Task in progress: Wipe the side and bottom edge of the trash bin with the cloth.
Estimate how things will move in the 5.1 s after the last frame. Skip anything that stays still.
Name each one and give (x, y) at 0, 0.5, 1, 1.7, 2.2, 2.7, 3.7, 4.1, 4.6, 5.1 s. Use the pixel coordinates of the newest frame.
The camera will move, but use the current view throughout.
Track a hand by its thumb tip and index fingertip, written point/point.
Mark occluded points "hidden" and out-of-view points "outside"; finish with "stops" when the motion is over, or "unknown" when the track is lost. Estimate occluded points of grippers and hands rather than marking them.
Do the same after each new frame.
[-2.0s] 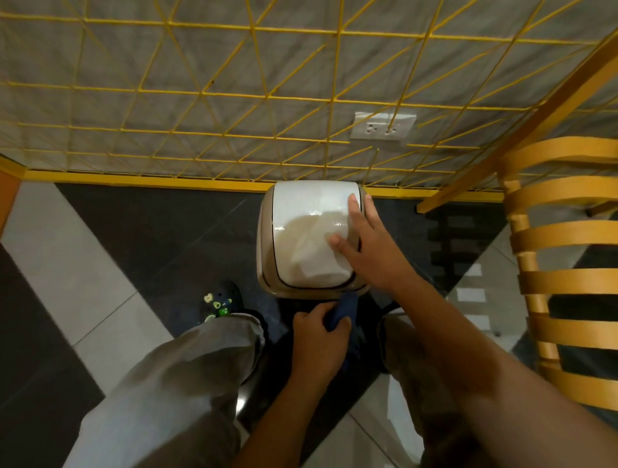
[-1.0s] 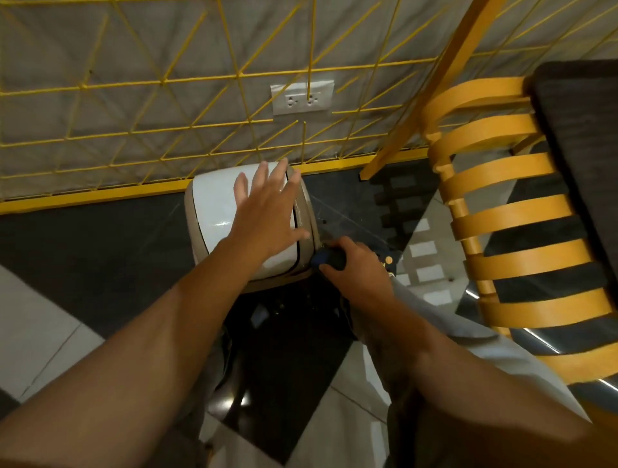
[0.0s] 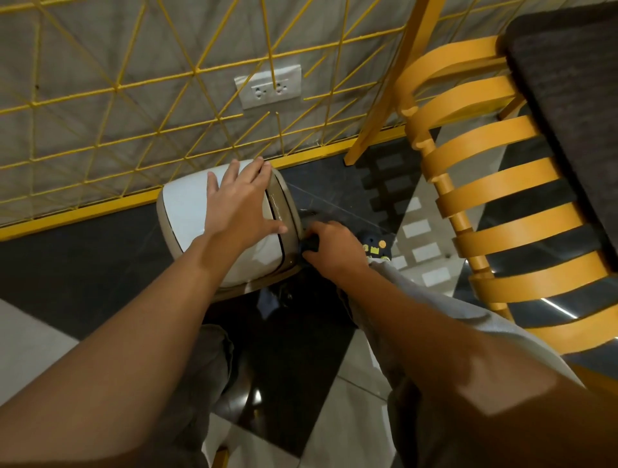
blue cloth: (310, 243) (309, 217) (308, 258) (302, 271) (304, 269) (293, 272) (315, 267) (318, 284) (319, 281) (282, 310)
right hand: (305, 251)/(307, 234) (304, 220)/(311, 210) (305, 245)/(314, 233) (294, 269)/(301, 257) (299, 263)/(305, 257) (289, 267)/(298, 260) (308, 251)/(323, 235) (308, 255)/(314, 249) (315, 249)/(317, 260) (282, 284)/(284, 284)

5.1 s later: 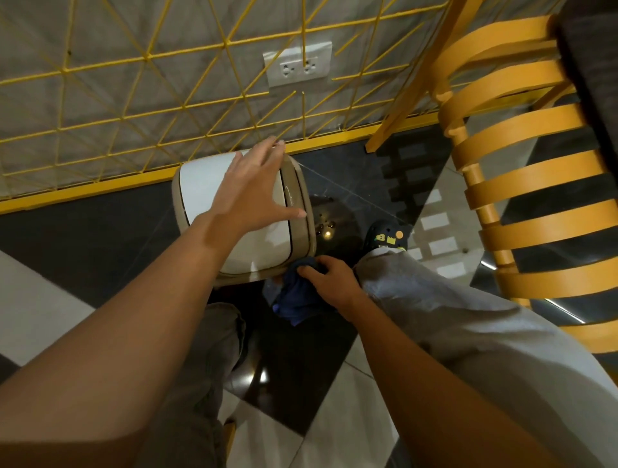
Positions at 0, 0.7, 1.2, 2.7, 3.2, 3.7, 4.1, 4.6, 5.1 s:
blue cloth: (298, 292) (311, 270) (325, 250) (325, 241) (315, 208) (314, 206) (320, 247) (310, 184) (312, 192)
left hand: (305, 212)/(284, 138) (301, 214)/(279, 142) (300, 216)/(280, 143) (301, 217)/(280, 149) (301, 216)/(278, 149) (301, 217)/(279, 150) (301, 219)/(281, 151) stops
right hand: (300, 267)/(302, 267) (313, 251)/(315, 241) (313, 233)/(324, 228) (312, 221)/(317, 215) (307, 193)/(311, 189) (305, 188)/(308, 182) (310, 228)/(316, 222) (297, 163)/(299, 163) (307, 176)/(306, 171)

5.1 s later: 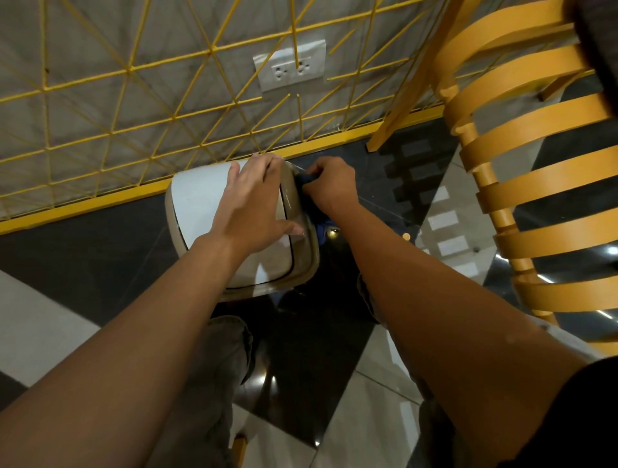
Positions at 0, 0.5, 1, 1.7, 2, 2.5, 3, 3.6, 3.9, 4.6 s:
beige trash bin with white swing lid: (242, 228) (239, 233) (238, 233) (236, 239) (236, 239) (238, 232) stops
blue cloth: (312, 201) (321, 223) (315, 254) (318, 283) (288, 296) (269, 217) (273, 279) (208, 223) (224, 229) (250, 256)
left hand: (303, 230)/(280, 160) (289, 188)/(275, 154) (282, 190)/(273, 155) (350, 269)/(321, 255) (298, 281)/(292, 278) (276, 240)/(279, 201) (282, 298)/(294, 273) (224, 234)/(196, 203) (231, 241)/(224, 210) (266, 261)/(235, 234)
right hand: (306, 184)/(304, 179) (307, 211)/(311, 196) (303, 261)/(306, 251) (319, 248)/(317, 247) (303, 254)/(296, 258) (316, 205)/(270, 172) (322, 214)/(273, 178) (315, 231)/(275, 183) (311, 228)/(274, 181) (312, 226)/(289, 188)

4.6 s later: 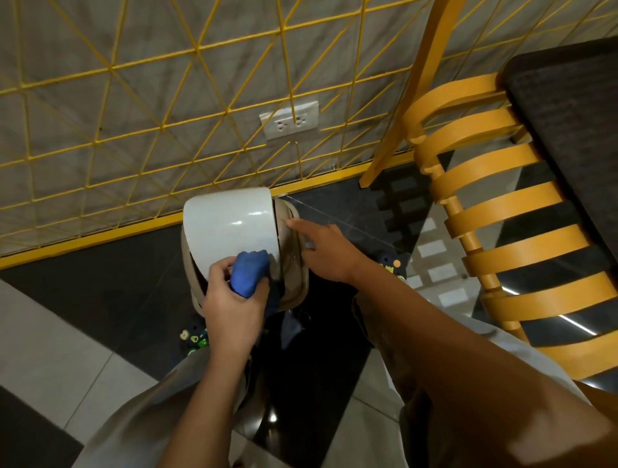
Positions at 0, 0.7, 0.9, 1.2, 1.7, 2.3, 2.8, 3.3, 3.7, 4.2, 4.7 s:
beige trash bin with white swing lid: (244, 251) (247, 257) (246, 258) (244, 265) (240, 270) stops
blue cloth: (251, 273) (344, 239) (336, 246) (335, 254) (298, 245) (311, 232) (306, 292) (311, 250) (310, 274) (307, 289) (294, 335)
left hand: (264, 277)/(240, 255) (288, 235)/(256, 207) (295, 244)/(252, 199) (294, 266)/(262, 213) (286, 285)/(265, 224) (289, 282)/(267, 223) (286, 239)/(280, 212) stops
right hand: (305, 249)/(286, 218) (338, 214)/(348, 218) (329, 222)/(338, 225) (327, 234)/(335, 233) (296, 238)/(296, 210) (302, 225)/(310, 207) (297, 275)/(305, 282) (302, 236)/(313, 238) (300, 260)/(311, 261) (296, 273)/(309, 276) (282, 319)/(295, 314)

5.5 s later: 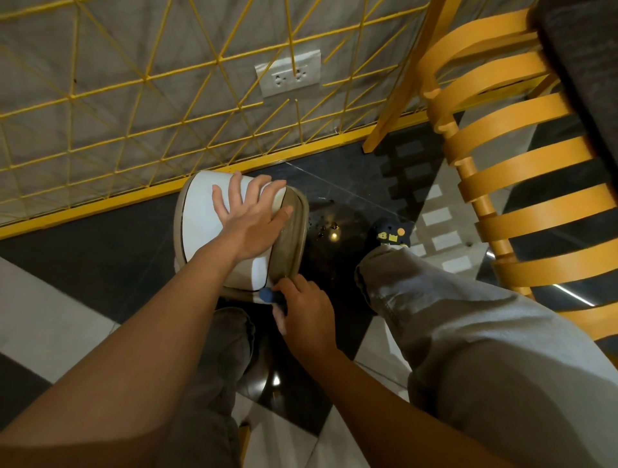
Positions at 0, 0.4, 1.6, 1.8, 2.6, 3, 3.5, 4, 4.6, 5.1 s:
beige trash bin with white swing lid: (239, 237) (247, 235) (236, 240) (229, 241) (228, 242) (227, 241) (226, 242) (230, 235) stops
blue cloth: (273, 297) (316, 272) (322, 269) (304, 255) (302, 240) (271, 189) (288, 227) (330, 252) (298, 271) (299, 266)
left hand: (286, 200)/(285, 178) (297, 213)/(299, 186) (264, 231)/(237, 195) (260, 223)/(237, 191) (263, 225)/(243, 196) (260, 224)/(244, 195) (260, 224)/(243, 196) (261, 211)/(242, 184) stops
right hand: (271, 306)/(275, 290) (308, 271)/(315, 268) (317, 255)/(322, 249) (300, 244)/(302, 237) (291, 230)/(295, 226) (266, 176)/(265, 175) (291, 221)/(285, 217) (318, 237)/(322, 228) (293, 265)/(293, 257) (298, 263)/(298, 256)

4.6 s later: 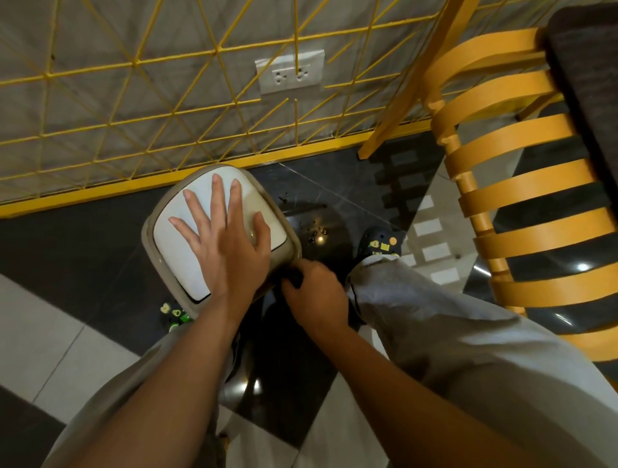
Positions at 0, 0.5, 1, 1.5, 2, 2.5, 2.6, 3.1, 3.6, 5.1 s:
blue cloth: (291, 279) (292, 274) (296, 267) (301, 230) (302, 234) (303, 246) (302, 246) (291, 214) (284, 298) (302, 300)
left hand: (255, 215)/(235, 184) (255, 215)/(235, 183) (257, 214)/(236, 184) (258, 215)/(237, 183) (257, 215)/(238, 182) (256, 215)/(239, 183) (256, 215)/(239, 183) (254, 214)/(239, 183) (253, 215)/(240, 183) (255, 254)/(260, 214)
right hand: (286, 273)/(286, 264) (291, 271)/(291, 264) (288, 265)/(296, 257) (298, 229)/(299, 220) (297, 235)/(298, 226) (298, 247)/(301, 241) (296, 248)/(300, 241) (290, 215)/(288, 208) (286, 265)/(292, 276) (302, 278)/(306, 272)

